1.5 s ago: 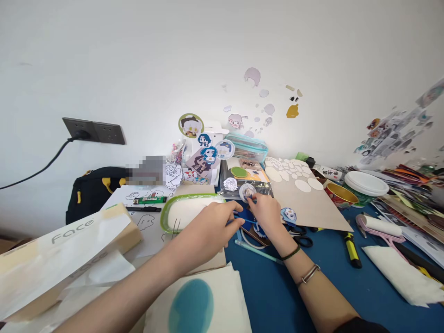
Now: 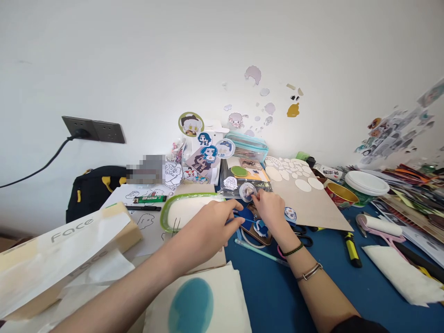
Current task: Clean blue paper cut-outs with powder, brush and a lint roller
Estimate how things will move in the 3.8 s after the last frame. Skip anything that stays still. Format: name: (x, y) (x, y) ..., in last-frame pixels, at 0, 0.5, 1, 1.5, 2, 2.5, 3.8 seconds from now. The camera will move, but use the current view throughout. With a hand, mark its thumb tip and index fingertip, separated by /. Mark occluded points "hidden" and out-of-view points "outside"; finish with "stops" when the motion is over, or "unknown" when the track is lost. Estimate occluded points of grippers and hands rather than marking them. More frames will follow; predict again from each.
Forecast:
left hand: (245, 216)/(244, 215) (244, 216)/(243, 214) (245, 216)/(244, 214) (247, 217)/(248, 215) (248, 218)/(249, 214) (248, 219)/(250, 215) (188, 281)/(192, 279)
right hand: (253, 196)/(258, 200) (255, 196)/(260, 207) (254, 194)/(254, 203) (256, 196)/(261, 202) (253, 191)/(253, 197) (251, 190)/(248, 195) (354, 257)/(346, 258)

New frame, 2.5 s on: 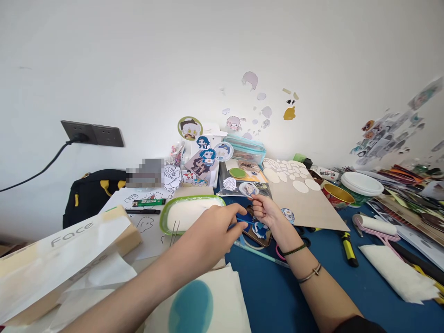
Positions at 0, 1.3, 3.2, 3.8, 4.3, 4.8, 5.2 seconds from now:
pink lint roller: (379, 227) (379, 227) hidden outside outside outside outside
left hand: (247, 220)/(248, 217) (188, 282)/(193, 279) unknown
right hand: (250, 192)/(247, 197) (350, 256)/(343, 258) unknown

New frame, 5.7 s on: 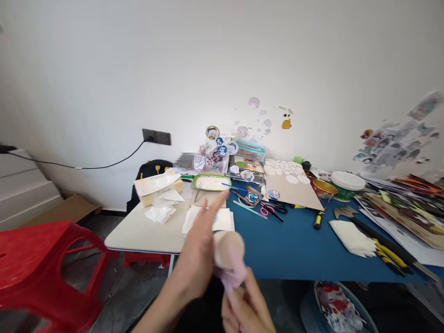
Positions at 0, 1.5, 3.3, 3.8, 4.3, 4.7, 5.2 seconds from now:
pink lint roller: (230, 257) (257, 232) hidden (199, 259) (199, 247) (194, 246) (198, 256)
larger blue paper cut-out: hidden (198, 224) hidden hidden hidden (160, 252) (181, 243)
left hand: (217, 237)/(231, 199) (190, 214)/(203, 217) (112, 260)/(186, 203) (139, 250)/(197, 207) (140, 230)/(199, 208) (113, 241)/(158, 210) (166, 256)/(203, 223)
right hand: (240, 276)/(227, 272) (260, 259)/(256, 254) unknown

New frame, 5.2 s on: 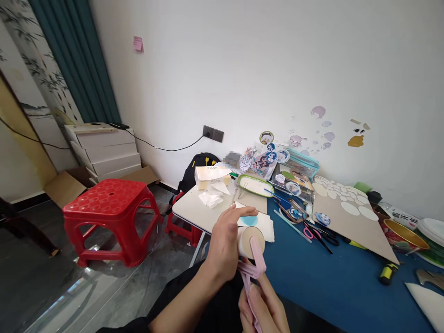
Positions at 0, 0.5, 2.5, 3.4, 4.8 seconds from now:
pink lint roller: (251, 248) (273, 233) hidden hidden (397, 242)
larger blue paper cut-out: (248, 230) (261, 230) (229, 212) (243, 228) (268, 182)
left hand: (243, 235)/(264, 219) (256, 243)/(261, 227) (230, 205)/(227, 207) (221, 217)/(230, 226) (213, 202)/(213, 204)
right hand: (261, 275)/(251, 264) (278, 264)/(267, 254) (349, 215)/(346, 212) (246, 232)/(243, 222) (274, 180)/(273, 189)

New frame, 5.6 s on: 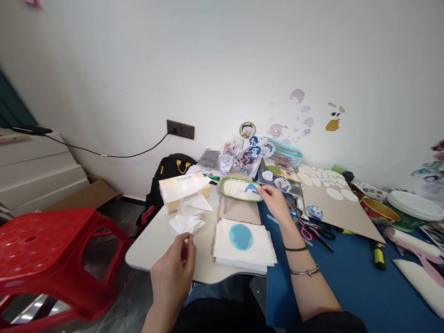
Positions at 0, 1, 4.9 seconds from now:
larger blue paper cut-out: (251, 188) (230, 181) (227, 188)
right hand: (256, 188)/(255, 193) (234, 179)/(237, 180) (283, 169)/(286, 170)

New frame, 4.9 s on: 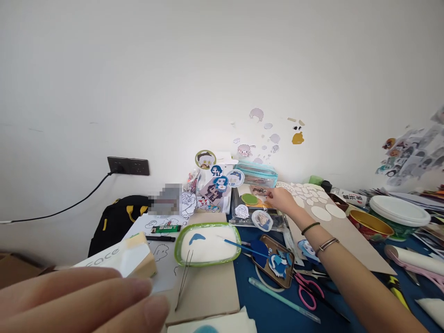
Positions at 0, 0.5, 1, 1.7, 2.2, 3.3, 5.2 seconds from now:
small blue paper cut-out: hidden hidden hidden (227, 229) (228, 228) (228, 229) (213, 246)
right hand: (264, 197)/(267, 197) (267, 194)/(268, 194) (257, 190)/(259, 192) (229, 234)/(225, 242) (229, 233)/(222, 235) (236, 232)/(226, 231) (223, 249)/(216, 250)

